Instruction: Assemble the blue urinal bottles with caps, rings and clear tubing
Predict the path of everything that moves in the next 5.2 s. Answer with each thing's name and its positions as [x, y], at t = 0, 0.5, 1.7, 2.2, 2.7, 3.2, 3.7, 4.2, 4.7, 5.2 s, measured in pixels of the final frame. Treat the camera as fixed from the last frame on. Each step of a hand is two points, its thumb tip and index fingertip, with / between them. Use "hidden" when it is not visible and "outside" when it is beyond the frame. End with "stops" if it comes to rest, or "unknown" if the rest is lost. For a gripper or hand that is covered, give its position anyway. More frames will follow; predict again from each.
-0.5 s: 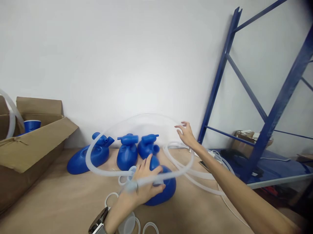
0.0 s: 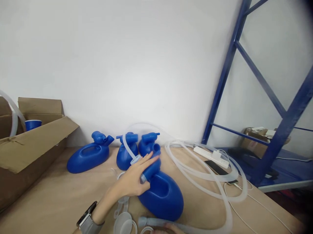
blue urinal bottle: [161, 195] [157, 193] [150, 189] [150, 190] [149, 190] [151, 190] [153, 192] stops
long clear tube: [205, 162] hidden [202, 144] [201, 143] [213, 147] [218, 149] [227, 157] [229, 157] [229, 158] [233, 157]
left hand: [145, 183]/[157, 156] [147, 174]/[150, 155] [145, 181]/[150, 157] [147, 178]/[150, 157] [148, 179]/[151, 157] [151, 173]/[149, 154] stops

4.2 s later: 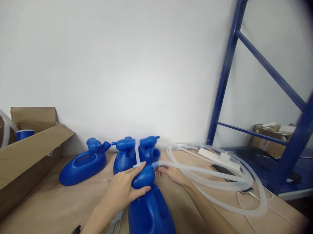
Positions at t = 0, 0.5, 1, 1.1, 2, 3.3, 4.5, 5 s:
blue urinal bottle: [151, 211] [151, 213] [151, 211] [151, 211] [151, 213] hidden [200, 164] [200, 164]
long clear tube: [246, 172] [246, 173] [250, 174] [251, 174] [253, 173] hidden [253, 174] [253, 174]
blue urinal bottle: [149, 153] [149, 153] [149, 153] [149, 153] [149, 153] [149, 153] [149, 153] [158, 171]
blue funnel attachment: [149, 141] [149, 141] [149, 141] [149, 141] [149, 141] [149, 141] [149, 141] [160, 152]
right hand: [157, 167]/[154, 171] [154, 170]/[155, 177] [159, 166]/[156, 160] [158, 165]/[156, 161] [160, 161]/[158, 153] unknown

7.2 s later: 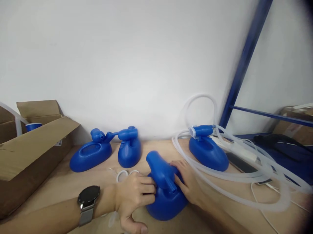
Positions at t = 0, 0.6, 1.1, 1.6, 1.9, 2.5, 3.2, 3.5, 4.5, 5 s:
blue urinal bottle: [167, 196] [167, 205] [162, 205] [162, 205] [163, 198] [161, 201] [160, 207] [165, 216] [166, 218] [162, 196]
blue funnel attachment: [160, 170] [160, 171] [158, 169] [158, 169] [155, 168] [159, 173] [159, 179] [161, 180] [158, 182] [158, 166]
large white ring: hidden [134, 191] [133, 192] [133, 192] [132, 191] [141, 210] [159, 230] outside outside [180, 214]
small white ring: hidden hidden outside [143, 168] [135, 156] [139, 169] [143, 187] [147, 200] [144, 176] [143, 166]
left hand: outside/[149, 212] [136, 181]/[140, 184] outside [134, 173]/[148, 161] [141, 153]/[145, 153] unknown
right hand: [173, 174]/[169, 168] outside/[183, 229] [188, 220]/[180, 220] [159, 169]/[161, 153] [151, 175]/[151, 152] [161, 175]/[152, 159] [162, 175]/[154, 165] [160, 205]/[151, 174] [154, 203]/[150, 180] [154, 168]/[157, 159]

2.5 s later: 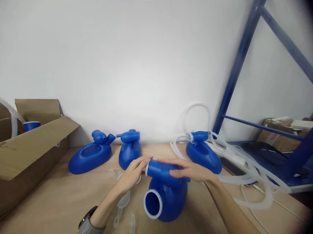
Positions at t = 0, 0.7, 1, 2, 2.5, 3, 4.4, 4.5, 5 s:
blue urinal bottle: [167, 198] [167, 204] [171, 212] [172, 214] [166, 195] [173, 196] [181, 202] [181, 202] [169, 194]
blue funnel attachment: [165, 172] [165, 178] [167, 179] [165, 181] [162, 166] [164, 168] [173, 172] [172, 172] [165, 169]
large white ring: [153, 204] [170, 221] [183, 228] [193, 229] [186, 209] [158, 197] [169, 210] [169, 210] [174, 206]
small white ring: [144, 169] [149, 186] [152, 199] [150, 176] [149, 167] [156, 160] [155, 166] [155, 166] hidden
translucent cap with strap: [124, 199] [124, 199] [124, 199] [124, 199] [124, 199] hidden [163, 200] [161, 199] [146, 169]
right hand: [168, 174]/[157, 160] [168, 174]/[159, 165] [168, 201]/[156, 174] [162, 199]/[156, 179] [159, 168]/[160, 161] [160, 174]/[167, 159] [181, 193]/[165, 157] [181, 194]/[164, 158] [174, 178]/[162, 157]

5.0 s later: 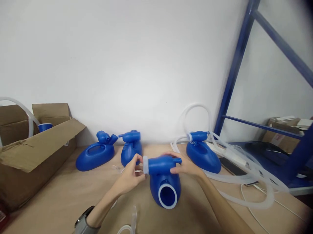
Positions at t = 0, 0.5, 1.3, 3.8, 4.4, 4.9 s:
blue urinal bottle: [165, 188] [164, 187] [164, 196] [177, 201] hidden hidden
blue funnel attachment: [162, 165] [160, 163] [163, 162] [167, 155] hidden hidden
large white ring: [168, 196] [169, 195] [179, 208] [203, 172] hidden hidden
translucent cap with strap: [145, 165] [145, 164] [146, 164] [149, 154] [146, 157] [145, 154]
left hand: [145, 174]/[140, 163] [150, 166]/[148, 157] [148, 166]/[142, 147] [144, 178]/[160, 176] [142, 180]/[153, 176] [147, 179]/[152, 172]
right hand: [169, 173]/[160, 155] [165, 166]/[159, 158] [171, 166]/[164, 156] [174, 142]/[171, 158] unknown

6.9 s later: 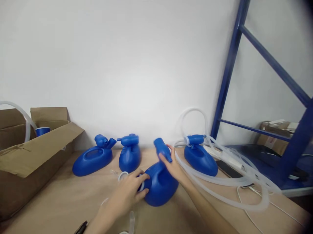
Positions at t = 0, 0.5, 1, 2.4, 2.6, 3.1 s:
blue urinal bottle: [160, 185] [158, 189] [158, 191] [146, 177] [147, 177] [143, 180]
blue funnel attachment: [162, 150] [168, 149] [159, 149] [145, 151] stops
large white ring: [142, 185] [134, 189] [135, 190] [130, 180] [131, 180] [126, 180]
long clear tube: [218, 180] [218, 180] [218, 180] [193, 148] [202, 145] [196, 177]
left hand: [147, 188]/[152, 180] [134, 197]/[144, 185] [136, 198]/[146, 188] [138, 180]/[138, 169] [143, 180]/[142, 163] [117, 147]/[121, 143]
right hand: [161, 152]/[167, 145] [168, 146]/[168, 145] [159, 151]/[161, 145] [181, 150]/[178, 142] [192, 150]/[183, 143] [246, 189]/[231, 176]

